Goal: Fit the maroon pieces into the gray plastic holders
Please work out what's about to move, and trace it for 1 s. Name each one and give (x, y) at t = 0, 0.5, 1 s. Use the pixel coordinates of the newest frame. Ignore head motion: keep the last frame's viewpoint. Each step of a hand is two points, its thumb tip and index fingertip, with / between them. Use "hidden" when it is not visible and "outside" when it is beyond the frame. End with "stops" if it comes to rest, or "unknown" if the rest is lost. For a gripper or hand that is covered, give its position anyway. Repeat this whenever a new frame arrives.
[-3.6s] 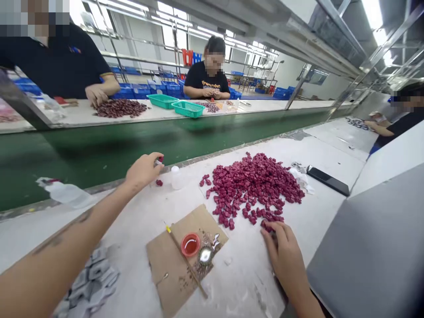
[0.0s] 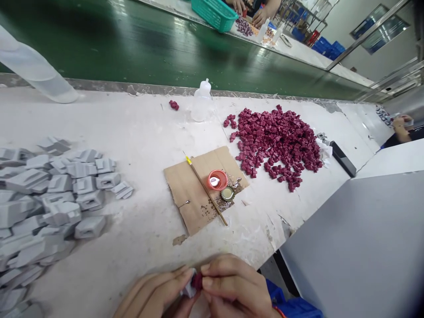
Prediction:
gray plastic holder: hidden (187, 290) (175, 68)
small maroon piece: (197, 281) (192, 284) (186, 63)
right hand: (208, 295)/(202, 284) (199, 307)/(187, 298) (284, 176)/(276, 171)

